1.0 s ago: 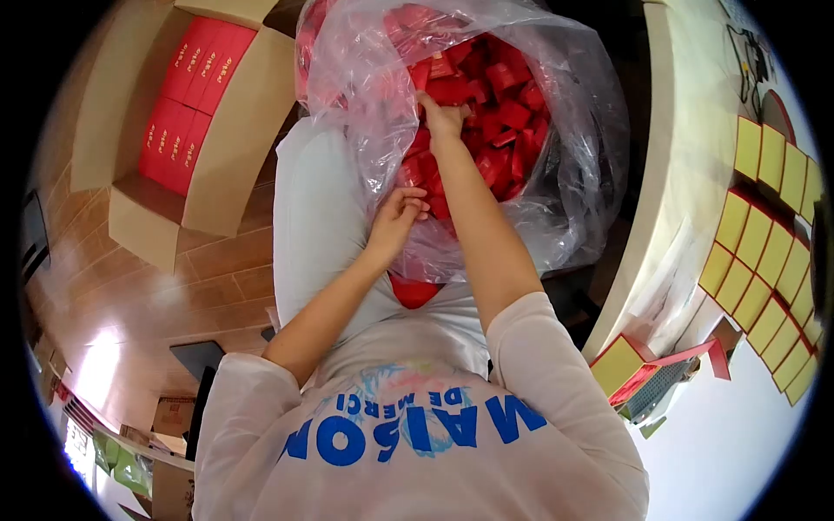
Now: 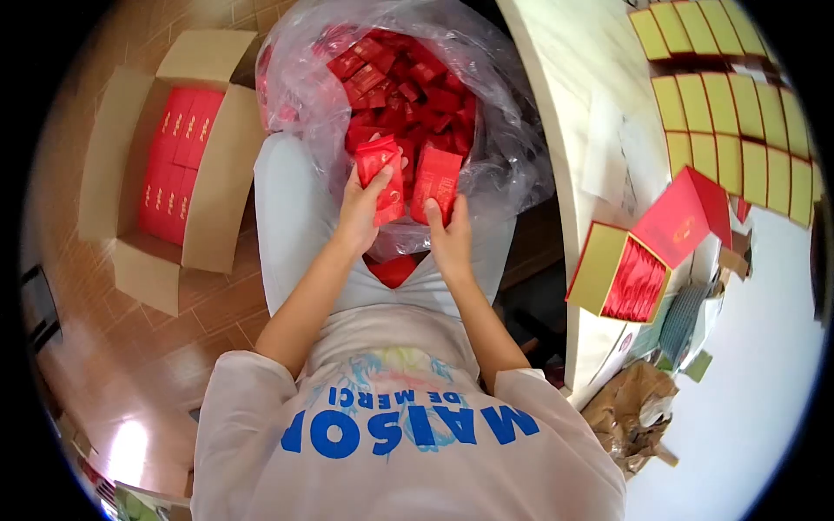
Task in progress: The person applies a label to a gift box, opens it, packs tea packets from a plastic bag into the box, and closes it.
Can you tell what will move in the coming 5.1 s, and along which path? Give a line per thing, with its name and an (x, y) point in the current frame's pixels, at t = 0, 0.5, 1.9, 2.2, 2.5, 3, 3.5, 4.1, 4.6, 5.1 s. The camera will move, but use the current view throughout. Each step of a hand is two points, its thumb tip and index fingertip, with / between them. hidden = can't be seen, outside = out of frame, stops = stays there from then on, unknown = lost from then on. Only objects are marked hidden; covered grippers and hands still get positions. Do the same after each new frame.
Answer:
bunch of red tea packets: (409, 180) (627, 296) (682, 310) (676, 313) (669, 313) (650, 306) (655, 285) (655, 285) (655, 285) hidden
translucent paper sheet with red logo: (622, 346) (622, 346) (622, 346) (622, 346) (622, 346) (622, 346) (622, 346) (636, 338) (681, 356) (635, 266)
left hand: (395, 168)/(385, 144) (592, 372)/(611, 225) (660, 292)/(656, 288) (665, 286)/(661, 282) (663, 285)/(659, 280) (674, 281)/(671, 275) (641, 316)/(662, 290) (638, 299)/(660, 278) (717, 248)/(708, 233) (643, 174)/(640, 165)
right hand: (425, 203)/(436, 193) (590, 296)/(641, 268) (680, 290)/(693, 283) (690, 281)/(682, 281) (687, 274)/(678, 276) (672, 266)/(673, 267) (683, 289)/(678, 284) (623, 348)/(625, 351) (669, 361)/(682, 353) (637, 306)/(643, 289)

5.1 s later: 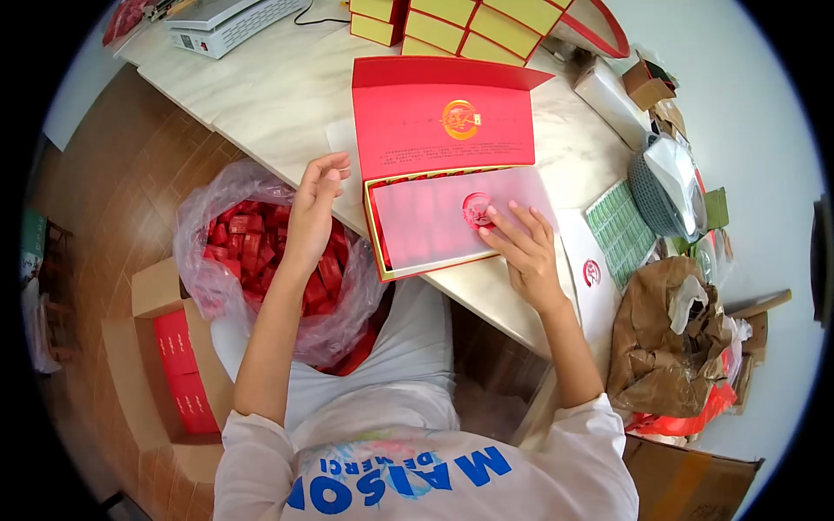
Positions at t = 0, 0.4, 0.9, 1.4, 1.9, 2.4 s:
red gift box: (453, 212) (454, 209) (472, 227) (456, 227) (454, 223) (466, 218)
translucent paper sheet with red logo: (456, 219) (473, 213) hidden hidden hidden hidden
left hand: (333, 169)/(348, 157) (364, 158)/(367, 139) (378, 140)/(427, 148) (357, 249)/(364, 205) (395, 261)/(377, 200) (384, 163)/(357, 107)
right hand: (506, 246)/(485, 228) (509, 247)/(486, 223) (619, 215)/(607, 194) (595, 204)/(562, 196) (583, 205)/(554, 200) (600, 203)/(558, 194)

